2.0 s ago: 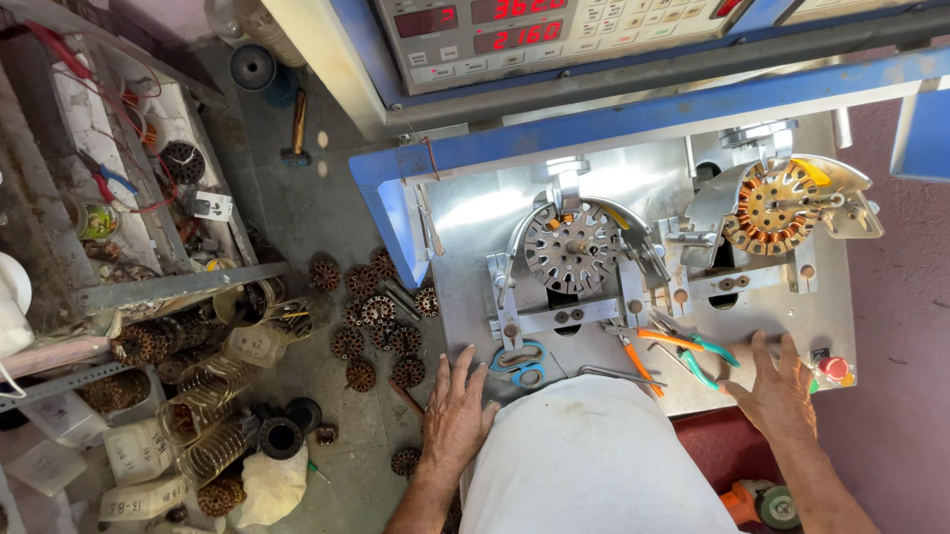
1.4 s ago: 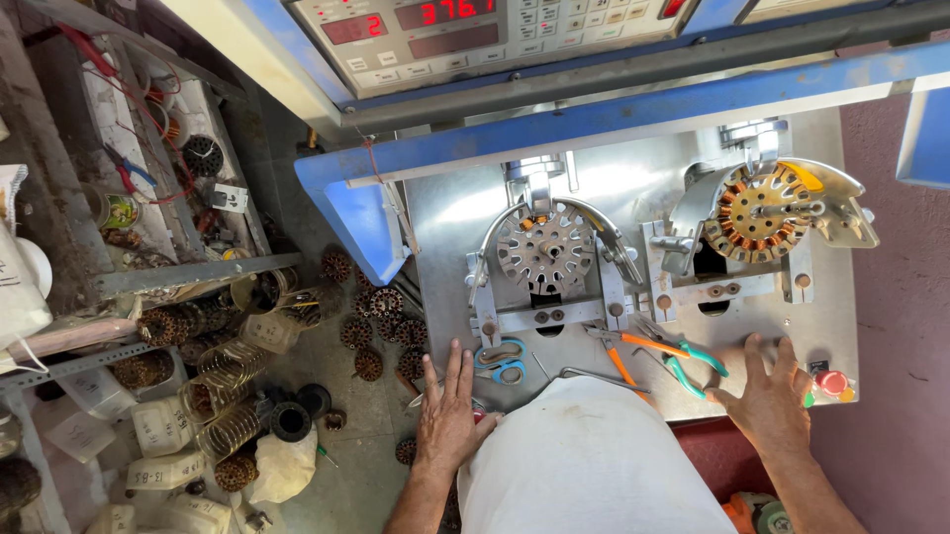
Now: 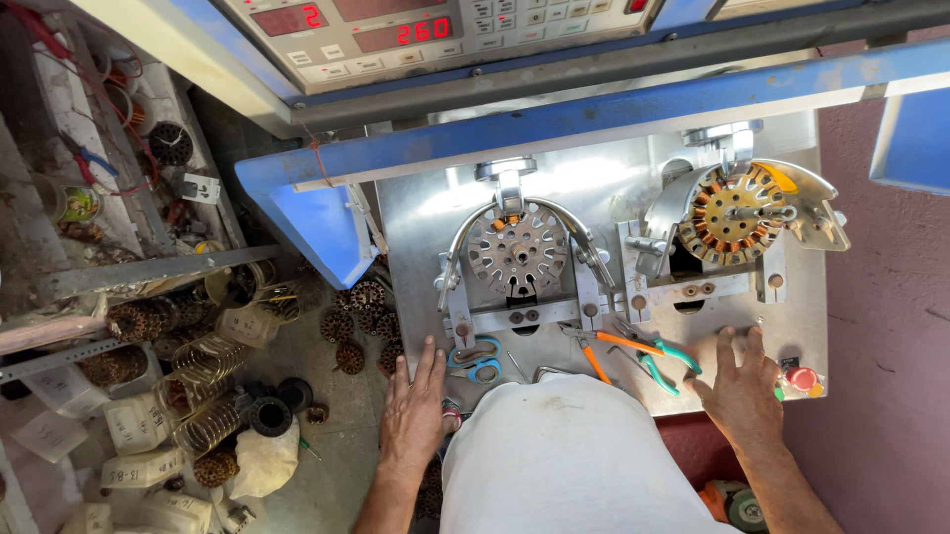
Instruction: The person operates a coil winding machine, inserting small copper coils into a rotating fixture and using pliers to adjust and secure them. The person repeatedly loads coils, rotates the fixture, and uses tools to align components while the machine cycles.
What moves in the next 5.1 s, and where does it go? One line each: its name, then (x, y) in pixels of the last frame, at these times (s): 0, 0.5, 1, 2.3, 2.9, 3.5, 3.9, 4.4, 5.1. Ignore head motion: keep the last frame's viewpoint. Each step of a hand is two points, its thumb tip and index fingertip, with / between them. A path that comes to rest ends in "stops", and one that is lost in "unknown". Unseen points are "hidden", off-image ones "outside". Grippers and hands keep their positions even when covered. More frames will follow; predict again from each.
silver slotted stator core with a few copper coils: (517, 251) (517, 251) (509, 255) (492, 276) stops
left hand: (456, 424)/(441, 349) (532, 349)/(529, 328) (538, 303)/(539, 321) (445, 418)/(433, 398) (449, 426)/(438, 395) (450, 426)/(437, 396) (452, 427)/(437, 395) (452, 427)/(438, 393) (476, 380)/(446, 350)
right hand: (685, 385)/(723, 332) (535, 310)/(572, 242) (526, 292)/(574, 235) (618, 394)/(620, 374) (609, 393)/(613, 377) (606, 394)/(611, 375) (610, 395)/(612, 374) (612, 397)/(617, 379) (610, 350)/(609, 332)

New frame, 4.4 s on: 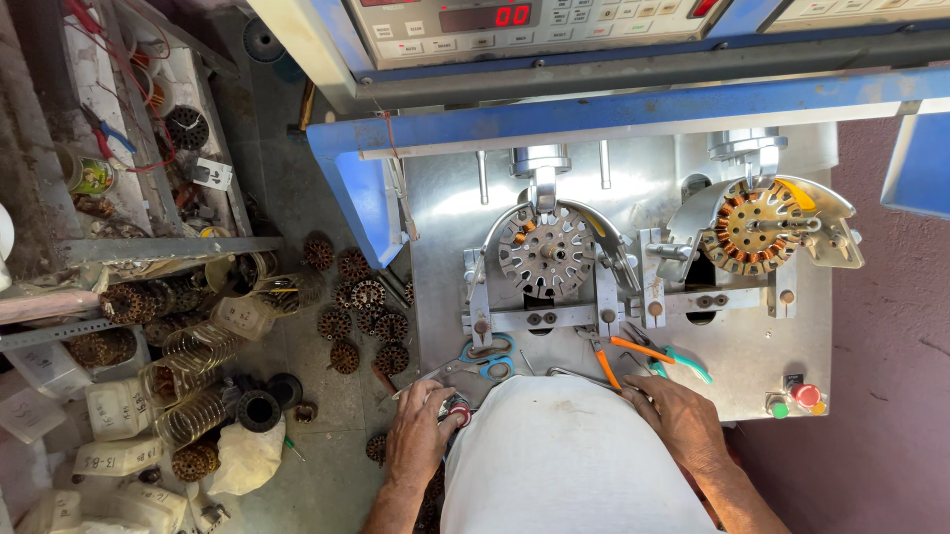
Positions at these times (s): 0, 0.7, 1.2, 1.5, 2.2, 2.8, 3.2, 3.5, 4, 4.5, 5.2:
left hand: (465, 420)/(451, 386) (496, 372)/(469, 340) (507, 368)/(495, 335) (583, 309)/(496, 247) (586, 286)/(505, 232) (585, 289)/(496, 237) (585, 288)/(495, 239) (557, 318)/(497, 267) (472, 406)/(450, 390) (566, 303)/(486, 242) (567, 296)/(488, 239)
right hand: (626, 400)/(631, 383) (636, 348)/(637, 329) (612, 210)/(621, 177) (531, 147)/(549, 115) (516, 133)/(525, 103) (611, 184)/(621, 160) (627, 320)/(630, 297) (633, 358)/(627, 329) (615, 394)/(607, 369) (562, 340)/(597, 272) (557, 336)/(587, 263)

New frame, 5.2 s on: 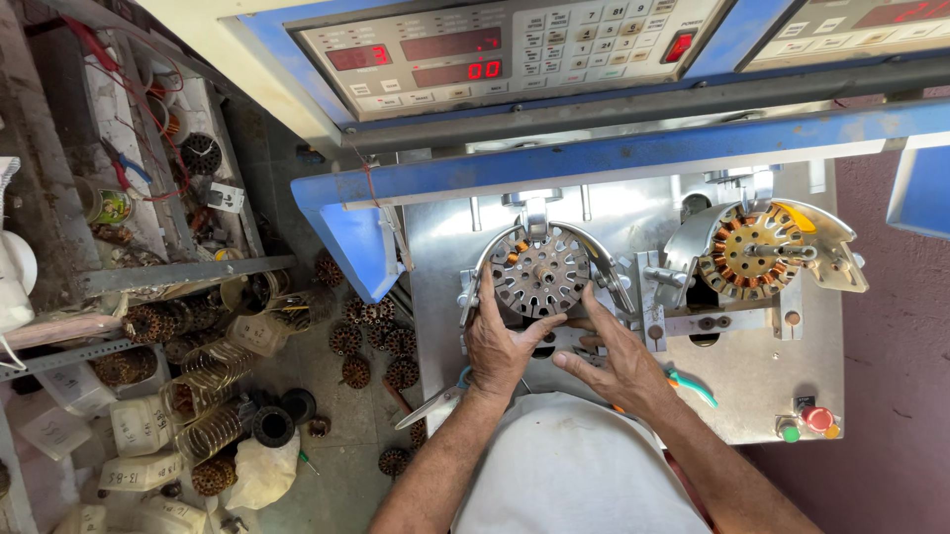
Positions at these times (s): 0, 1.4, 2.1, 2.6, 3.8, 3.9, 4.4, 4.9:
left hand: (565, 322)/(486, 265) (478, 451)/(458, 426) (473, 456)/(455, 426) (474, 449)/(456, 424) (476, 439)/(459, 415) (476, 439)/(458, 413) (466, 432)/(452, 406) (466, 433)/(452, 410)
right hand: (555, 361)/(586, 287) (580, 399)/(576, 370) (578, 424)/(577, 391) (582, 410)/(580, 380) (609, 418)/(613, 391) stops

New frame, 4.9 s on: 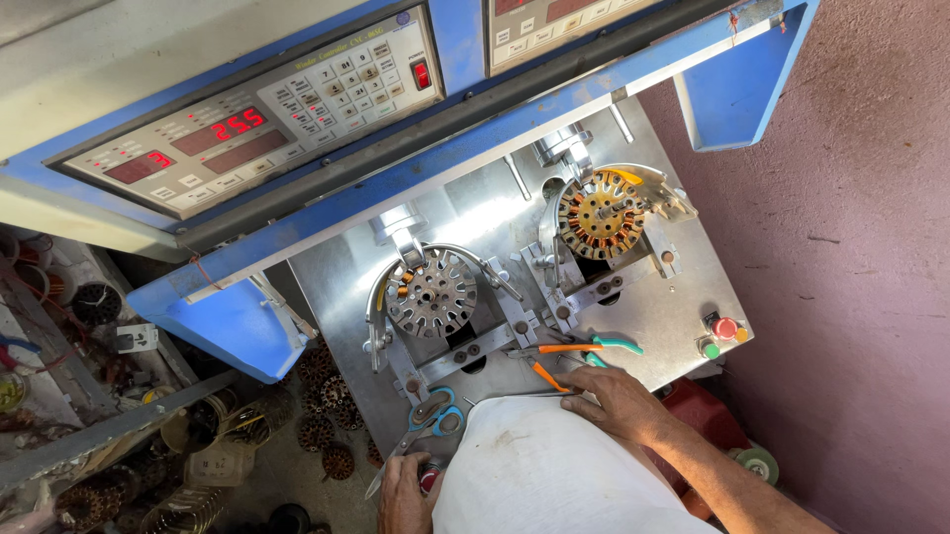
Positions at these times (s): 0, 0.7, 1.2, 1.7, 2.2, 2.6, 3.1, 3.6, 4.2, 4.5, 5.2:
left hand: (446, 478)/(426, 460) (448, 475)/(427, 461) (417, 453)/(392, 442) (421, 448)/(407, 446) (374, 373)/(370, 367) (376, 351)/(370, 348) stops
right hand: (563, 408)/(558, 381) (683, 349)/(699, 356) (641, 386)/(661, 370) (642, 388)/(662, 371) (643, 392)/(665, 371) (648, 394)/(671, 371) stops

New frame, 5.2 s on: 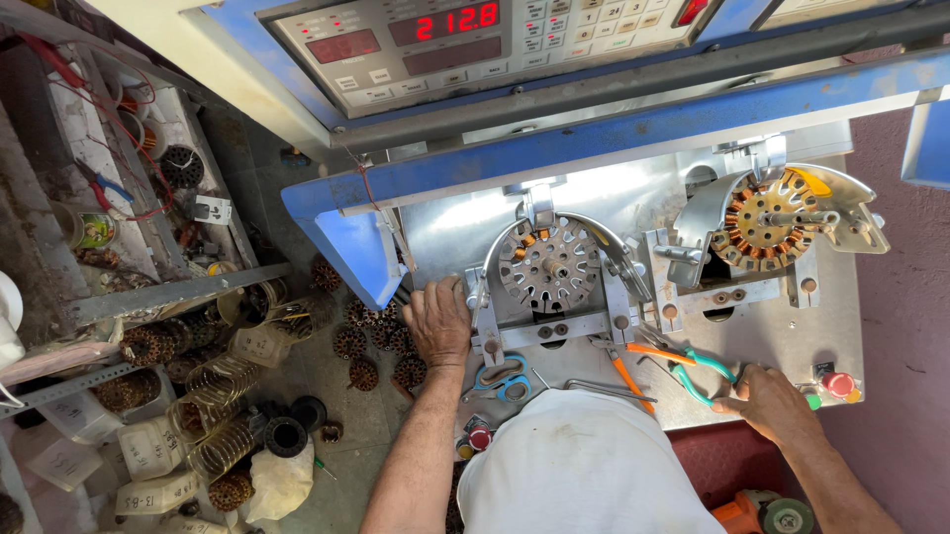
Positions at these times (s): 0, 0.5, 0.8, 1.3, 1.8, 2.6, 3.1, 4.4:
left hand: (460, 287)/(451, 276) (460, 287)/(452, 276) (460, 285)/(452, 274) (465, 286)/(453, 275) (470, 289)/(449, 270) (451, 331)/(442, 315) (483, 297)/(475, 277) (490, 313)/(482, 292)
right hand: (712, 410)/(741, 395) (710, 410)/(740, 395) (709, 410)/(739, 396) (714, 407)/(742, 393) (708, 403)/(734, 384) (655, 376)/(667, 351) (617, 287)/(627, 237) (612, 307)/(636, 261)

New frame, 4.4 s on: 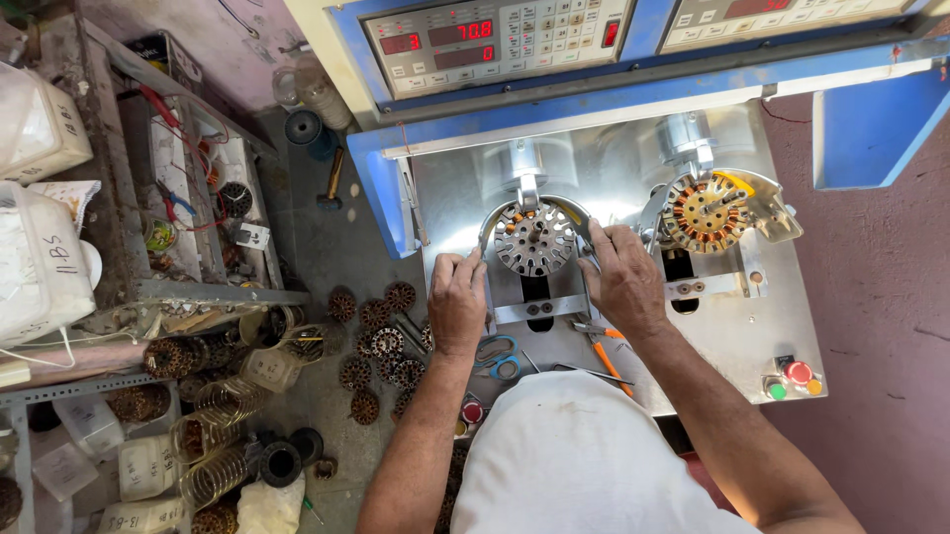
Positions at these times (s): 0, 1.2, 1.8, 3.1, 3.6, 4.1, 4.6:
left hand: (484, 267)/(478, 249) (512, 317)/(496, 290) (495, 365)/(463, 350) (583, 279)/(502, 241) (583, 253)/(505, 221) (584, 256)/(500, 221) (538, 322)/(513, 295)
right hand: (581, 264)/(595, 221) (592, 306)/(594, 258) (624, 312)/(621, 273) (519, 147)/(515, 152) (514, 150)/(512, 154) (517, 142)/(514, 138) (551, 193)/(540, 187)

